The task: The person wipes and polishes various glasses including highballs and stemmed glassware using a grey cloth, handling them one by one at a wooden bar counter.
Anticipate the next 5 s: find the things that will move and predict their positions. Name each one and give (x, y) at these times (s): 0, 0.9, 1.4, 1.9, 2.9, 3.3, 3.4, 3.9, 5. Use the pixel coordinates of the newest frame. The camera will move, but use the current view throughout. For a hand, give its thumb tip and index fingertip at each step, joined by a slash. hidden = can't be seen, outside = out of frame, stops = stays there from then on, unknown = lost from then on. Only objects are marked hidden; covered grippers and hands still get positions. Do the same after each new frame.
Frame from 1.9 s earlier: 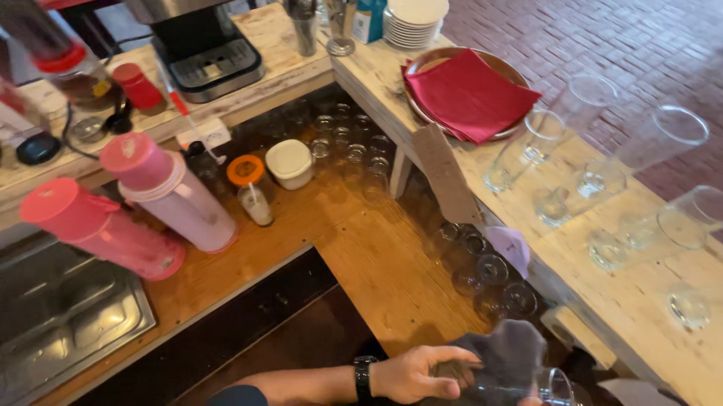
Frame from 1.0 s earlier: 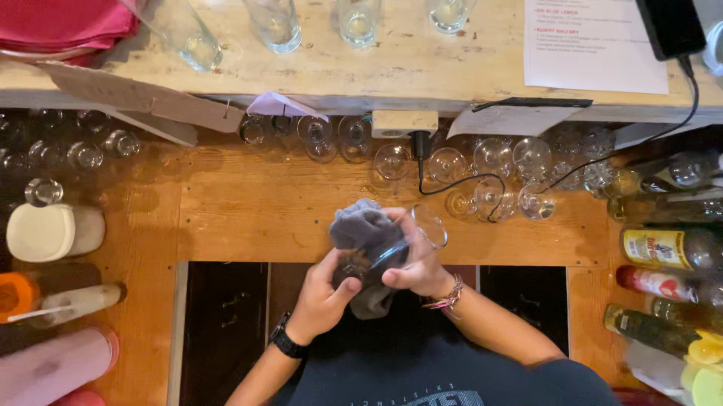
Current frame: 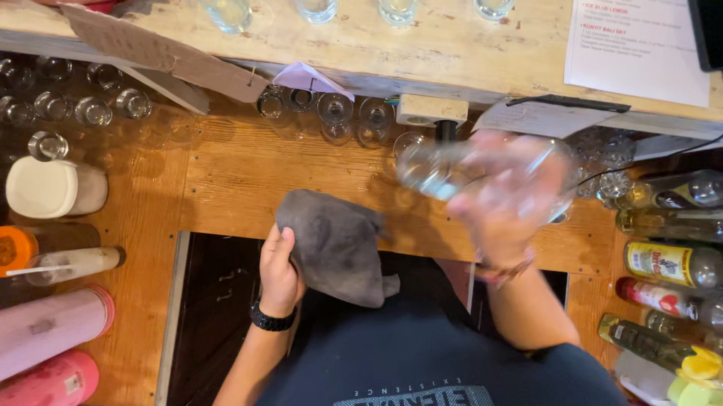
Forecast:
grey cloth: (333, 245) (314, 243) (363, 242) (380, 241) (341, 250) (399, 198) (404, 209) (371, 230) (384, 207)
tall flared clear glass: (480, 175) (460, 3) stops
clear highball glass: (275, 111) (275, 111) (275, 111) (264, 115) (323, 200) (339, 200) (344, 195) (345, 199) (343, 205)
left hand: (288, 230)/(301, 210) (285, 232)/(291, 224) (306, 173)/(302, 167) (278, 119)/(248, 104) (259, 254)/(296, 210) (319, 263)/(300, 207) (335, 260)/(304, 207) (333, 260)/(290, 214) (330, 257)/(307, 239)
right hand: (445, 205)/(517, 143) (438, 33)/outside (374, 233)/(373, 213) (396, 235)/(392, 219) (357, 252)/(346, 232) (402, 227)/(395, 193) (378, 248)/(368, 217) (377, 246)/(352, 212) (367, 254)/(339, 213)

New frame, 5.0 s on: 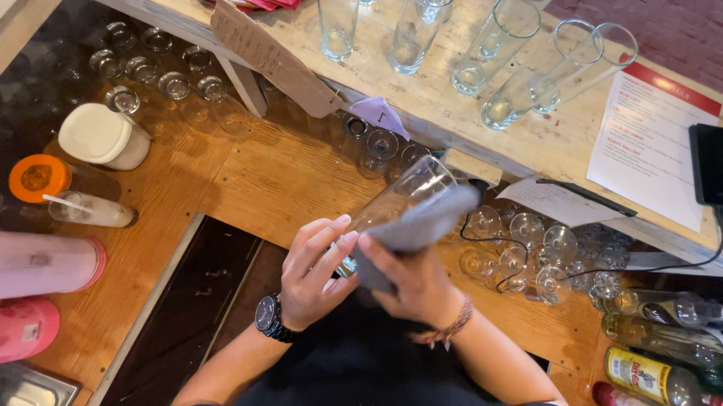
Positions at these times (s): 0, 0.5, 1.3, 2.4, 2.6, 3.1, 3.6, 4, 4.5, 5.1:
grey cloth: (416, 228) (475, 213) (436, 226) (448, 210) (437, 219) (430, 225) (430, 242) (421, 235) (464, 184) (448, 178)
clear highball glass: (390, 212) (389, 219) (410, 224) (419, 217) (428, 218) (394, 219) (397, 229) (393, 215) (379, 225) (387, 227)
left hand: (358, 258)/(351, 233) (363, 262)/(350, 237) (375, 264)/(380, 252) (378, 254)/(373, 232) (386, 257)/(393, 246) (347, 218)/(346, 202) (360, 226)/(353, 204) (339, 211)/(345, 202) (365, 236)/(357, 214) (348, 254)/(347, 225)
right hand: (385, 268)/(378, 221) (488, 210)/(515, 187) (453, 215)/(467, 190) (465, 223)/(473, 203) (481, 202)/(472, 203) (443, 258)/(440, 220) (431, 272)/(411, 231) (488, 237)/(449, 196) (396, 238)/(402, 185) (411, 232)/(410, 174)

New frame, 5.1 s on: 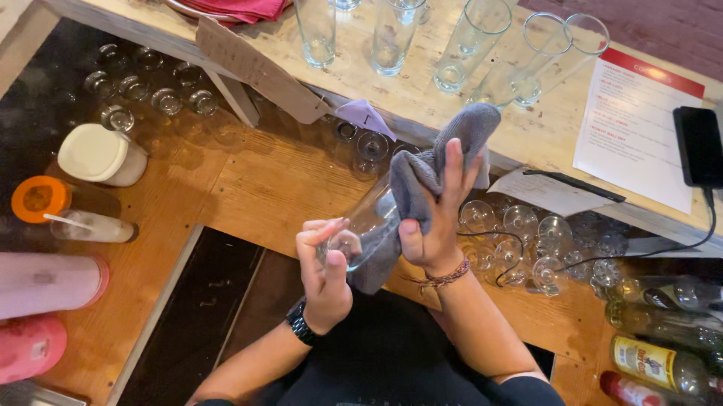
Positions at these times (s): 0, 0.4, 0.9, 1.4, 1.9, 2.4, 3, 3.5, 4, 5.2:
grey cloth: (429, 175) (412, 190) (408, 202) (412, 221) (438, 231) (498, 233) (434, 222) (470, 230) (448, 204) (439, 204)
clear highball glass: (371, 226) (381, 213) (388, 214) (376, 237) (391, 246) (384, 227) (378, 241) (391, 238) (385, 234) (378, 228)
left hand: (337, 254)/(336, 226) (352, 272)/(337, 235) (342, 273)/(333, 236) (332, 272)/(325, 237) (329, 267)/(334, 240) (322, 249)/(331, 227) (355, 262)/(339, 234) (336, 236)/(348, 231) (350, 252)/(341, 232) (335, 232)/(338, 224)
right hand: (396, 229)/(393, 173) (391, 257)/(406, 214) (381, 283)/(370, 243) (451, 219)/(446, 207) (448, 220)/(435, 220) (446, 222)/(449, 199) (432, 246)/(428, 233) (459, 199)/(442, 176) (448, 219)/(440, 208) (436, 225)/(443, 191)

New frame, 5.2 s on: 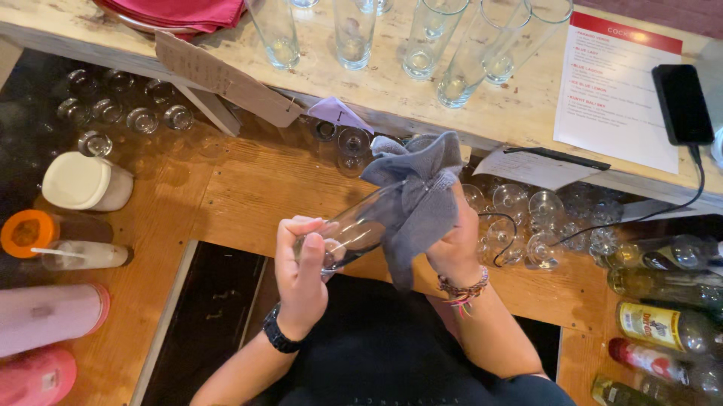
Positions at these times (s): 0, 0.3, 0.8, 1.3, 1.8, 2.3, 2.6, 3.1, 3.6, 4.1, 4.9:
grey cloth: (418, 197) (430, 209) (421, 190) (412, 193) (409, 208) (436, 205) (424, 209) (422, 217) (416, 188) (439, 200) (426, 184)
clear highball glass: (358, 228) (382, 229) (365, 226) (356, 223) (368, 230) (362, 225) (360, 228) (364, 223) (363, 221) (377, 217) (372, 220)
left hand: (315, 236)/(318, 227) (326, 244)/(330, 232) (321, 232)/(328, 225) (307, 216)/(316, 215) (338, 247)/(327, 229) (306, 222)/(319, 220) (318, 237)/(318, 224) (320, 233)/(321, 222) (328, 237)/(327, 224) (328, 240)/(329, 227) (341, 245)/(332, 228)
right hand: (416, 219)/(422, 183) (442, 191)/(431, 176) (426, 212)/(418, 201) (406, 222)/(407, 205) (418, 206)/(413, 189) (455, 187)/(428, 172) (441, 211)/(417, 186) (438, 206)/(420, 177) (405, 214)/(419, 173) (433, 173)/(427, 164) (430, 193)/(424, 188)

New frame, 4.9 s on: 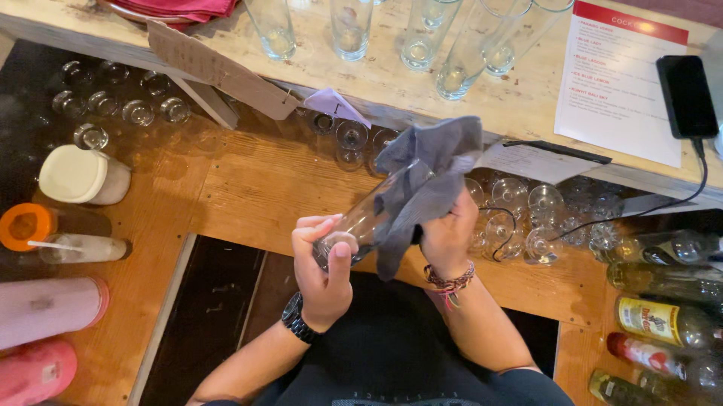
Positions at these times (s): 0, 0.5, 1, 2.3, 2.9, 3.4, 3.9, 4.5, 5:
grey cloth: (427, 180) (430, 169) (431, 166) (435, 204) (367, 204) (396, 203) (396, 203) (433, 189) (414, 269)
clear highball glass: (371, 217) (380, 215) (383, 215) (347, 185) (378, 208) (392, 216) (392, 219) (363, 224) (358, 255)
left hand: (339, 243)/(330, 225) (372, 258)/(345, 234) (385, 261)/(353, 241) (309, 224)/(334, 183) (361, 264)/(343, 216) (377, 270)/(356, 226) (366, 259)/(367, 220) (346, 262)/(334, 220) (337, 279)/(344, 245)
right hand: (430, 190)/(425, 184) (421, 200)/(432, 167) (423, 196)/(438, 167) (389, 231)/(392, 221) (379, 243)/(384, 200) (428, 219)/(422, 157) (431, 217)/(415, 167) (472, 210)/(458, 163) (406, 286)/(379, 243)

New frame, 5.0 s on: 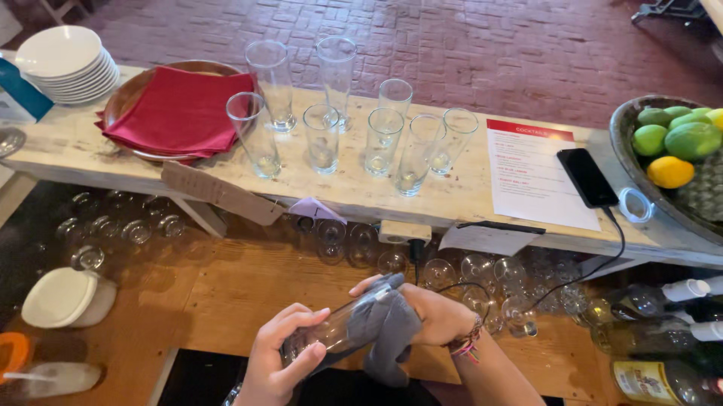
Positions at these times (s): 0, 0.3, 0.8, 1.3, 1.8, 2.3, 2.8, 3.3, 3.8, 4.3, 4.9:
grey cloth: (387, 329) (391, 303) (389, 313) (391, 294) (388, 310) (379, 312) (388, 294) (393, 301) (450, 273) (339, 363) (331, 364)
clear highball glass: (339, 325) (344, 321) (353, 317) (349, 294) (359, 295) (350, 301) (351, 314) (360, 337) (345, 321) (269, 286) (282, 311)
left hand: (321, 349)/(326, 318) (321, 329)/(334, 301) (349, 336)/(346, 296) (313, 304)/(313, 281) (335, 335)/(327, 290) (336, 338)/(335, 312) (340, 339)/(337, 300) (355, 337)/(374, 320) (317, 328)/(361, 325) (250, 307)/(291, 279) (319, 340)/(288, 293)
right hand: (382, 345)/(356, 310) (385, 298)/(375, 277) (400, 302)/(384, 289) (395, 296)/(386, 283) (408, 268)/(394, 262) (399, 283)/(388, 280) (399, 282)/(390, 285) (406, 286)/(397, 276) (446, 278)/(460, 259) (352, 359)/(329, 350) (330, 349)/(323, 332)

